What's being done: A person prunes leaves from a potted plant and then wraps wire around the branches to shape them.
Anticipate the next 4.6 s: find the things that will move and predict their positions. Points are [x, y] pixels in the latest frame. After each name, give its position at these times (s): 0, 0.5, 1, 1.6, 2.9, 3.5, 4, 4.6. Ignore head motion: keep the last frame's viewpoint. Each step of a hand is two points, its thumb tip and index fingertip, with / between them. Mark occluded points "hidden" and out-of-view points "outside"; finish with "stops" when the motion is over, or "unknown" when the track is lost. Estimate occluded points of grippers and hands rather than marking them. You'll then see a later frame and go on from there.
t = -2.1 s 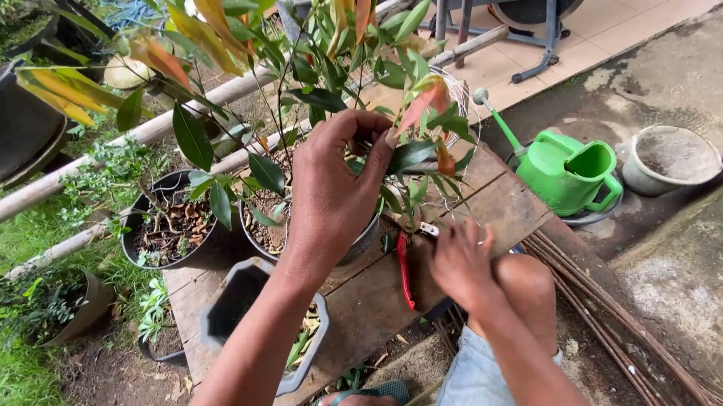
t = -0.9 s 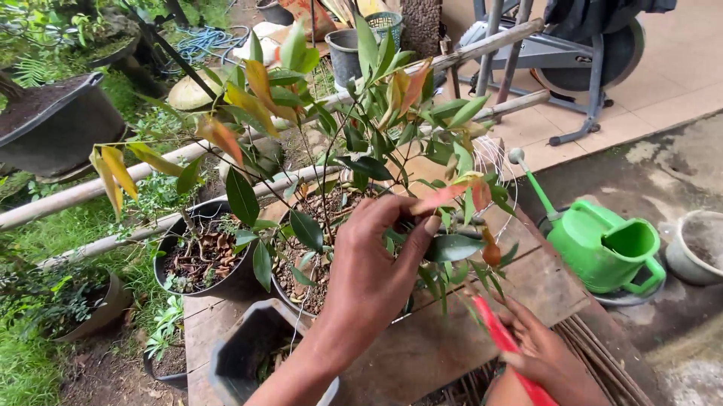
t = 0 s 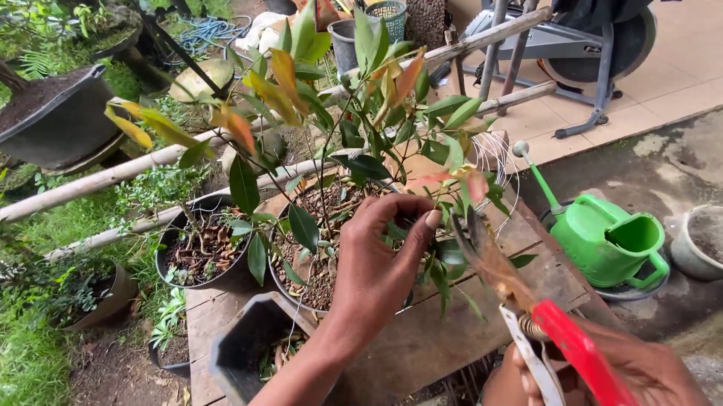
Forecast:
red and white pruning shears: [533, 321] [522, 313] [514, 306] [513, 304] [421, 335] [418, 327] [418, 333] [418, 333]
tall leafy plant in round black pot: [337, 197] [336, 198] [339, 199] [338, 199] [335, 207] [335, 207] [326, 214] [331, 211]
piece of thin silver wire: [295, 319] [295, 319] [295, 319] [295, 319] [295, 319] [295, 319] [264, 312] [294, 298]
left hand: [437, 218]/[434, 208] [432, 220]/[430, 208] [434, 221]/[432, 209] [435, 223]/[431, 213] [364, 349]/[377, 330] [271, 295]/[268, 279] [271, 269]/[266, 253] [278, 279]/[278, 272]
right hand: [593, 379]/[565, 328] [586, 396]/[542, 328] [574, 384]/[527, 384] [576, 388]/[531, 331] [445, 366]/[413, 321] [437, 366]/[418, 314] [413, 276]/[414, 257] [410, 262]/[417, 239]

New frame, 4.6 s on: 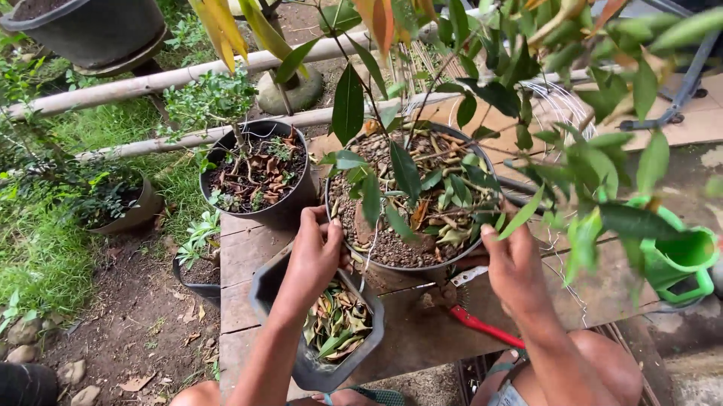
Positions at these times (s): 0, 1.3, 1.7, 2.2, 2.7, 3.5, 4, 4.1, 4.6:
piece of thin silver wire: [371, 248] [423, 282] [423, 282] [432, 285] [483, 268] [544, 268] [577, 243] [571, 227] [571, 150]
left hand: [336, 223]/[333, 215] [382, 184]/[375, 186] [359, 193]/[357, 215] [359, 196]/[362, 212] [367, 193]/[378, 190] [424, 268]/[417, 257] [447, 285]/[439, 279] [450, 287]/[440, 276] [405, 195]/[389, 189]
right hand: [487, 232]/[495, 208] [457, 267]/[452, 253] [438, 275]/[430, 264] [444, 265]/[422, 262] [471, 260]/[471, 253] [544, 267]/[537, 265] [471, 277]/[477, 266] [465, 272]/[465, 259] [461, 213]/[463, 198]

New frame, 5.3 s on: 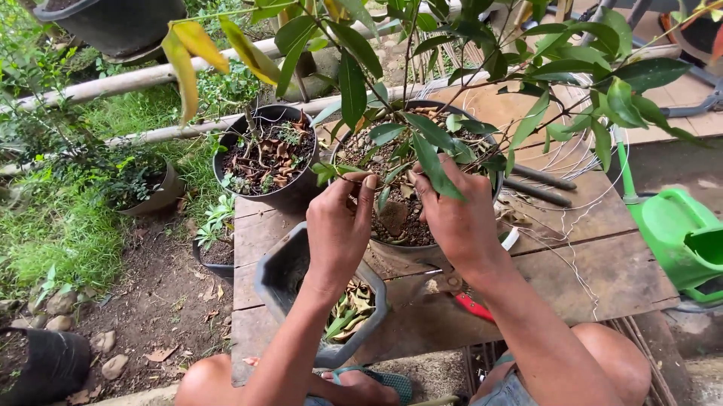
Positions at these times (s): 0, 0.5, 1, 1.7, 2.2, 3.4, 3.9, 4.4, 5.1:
piece of thin silver wire: [480, 147] [403, 178] [395, 175] [396, 173] [399, 170] [397, 179] [399, 178] [402, 174] [419, 172]
left hand: [370, 177]/[373, 179] [366, 174]/[370, 176] [364, 175]/[368, 176] [363, 174]/[370, 178] [360, 166]/[368, 173] [392, 201]/[390, 194] [398, 194]/[389, 195] stops
right hand: [415, 178]/[414, 174] [410, 183]/[410, 176] [414, 176]/[407, 163] [408, 185]/[403, 172] [403, 190]/[399, 167] [400, 184]/[402, 171] [401, 184]/[402, 165] [401, 184]/[401, 175] [411, 162]/[406, 168]

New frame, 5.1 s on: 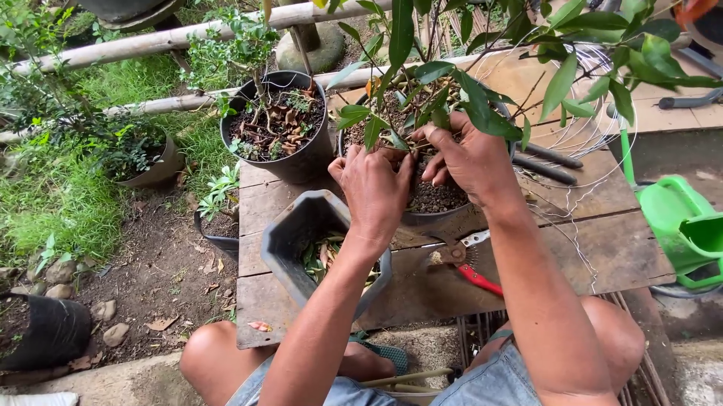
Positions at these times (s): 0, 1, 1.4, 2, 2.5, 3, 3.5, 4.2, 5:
piece of thin silver wire: [435, 135] [471, 124] [479, 156] [477, 112] [479, 111] [513, 118] [497, 115] [439, 179] [477, 162]
right hand: [427, 126]/[421, 133] [464, 110]/[451, 124] [486, 155]/[463, 158] [471, 119]/[461, 113] [478, 95]/[512, 67] [495, 117]/[537, 93] [468, 121]/[483, 105] [404, 168]/[408, 158] [417, 152]/[411, 145]

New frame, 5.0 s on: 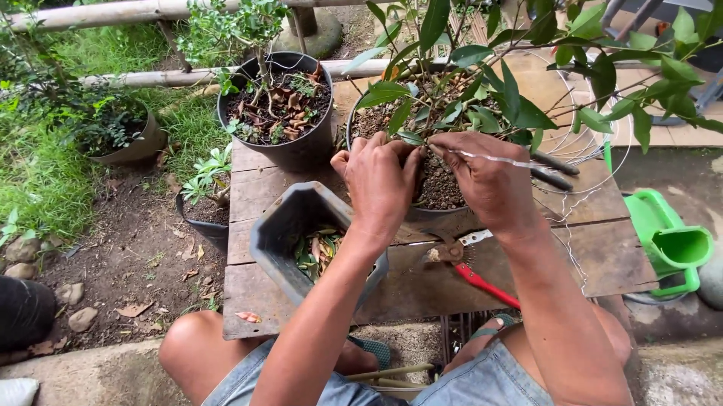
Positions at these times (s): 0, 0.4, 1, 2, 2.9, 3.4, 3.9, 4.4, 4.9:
piece of thin silver wire: [497, 159] [490, 166] [488, 161] [470, 156] [429, 141] [422, 144] [455, 182] [452, 174] [451, 177]
right hand: [435, 145]/[429, 137] [431, 146]/[424, 140] [433, 145]/[425, 140] [454, 138]/[412, 140] [418, 133]/[416, 133] [429, 141]/[409, 123] [445, 137]/[415, 131] [426, 143]/[416, 131] [502, 160]/[458, 170]

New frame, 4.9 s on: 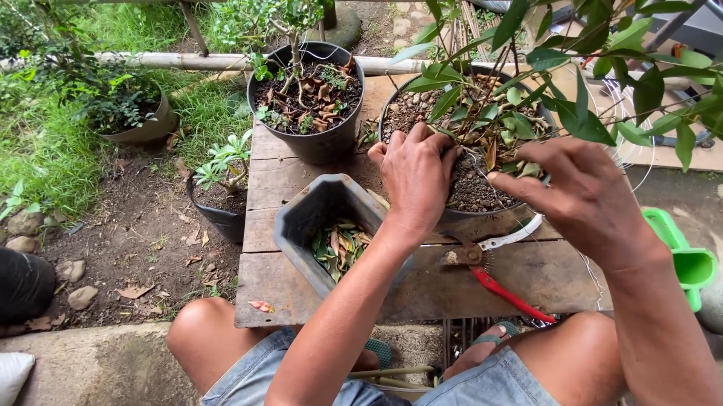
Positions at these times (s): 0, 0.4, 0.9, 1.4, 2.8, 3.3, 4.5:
piece of thin silver wire: [486, 180] [511, 222] [540, 151] [527, 172] [537, 177] [587, 135] [613, 217]
left hand: [458, 147]/[451, 149] [459, 147]/[452, 149] [444, 157]/[441, 155] [442, 160]/[448, 149] [458, 165]/[451, 161] [483, 180]/[483, 178] [472, 216]/[477, 216]
right hand: [539, 168]/[496, 174] [516, 183]/[487, 188] [490, 148]/[476, 139] [533, 151]/[486, 136] [515, 156]/[493, 144] [544, 153]/[544, 139] [504, 216]/[512, 204]

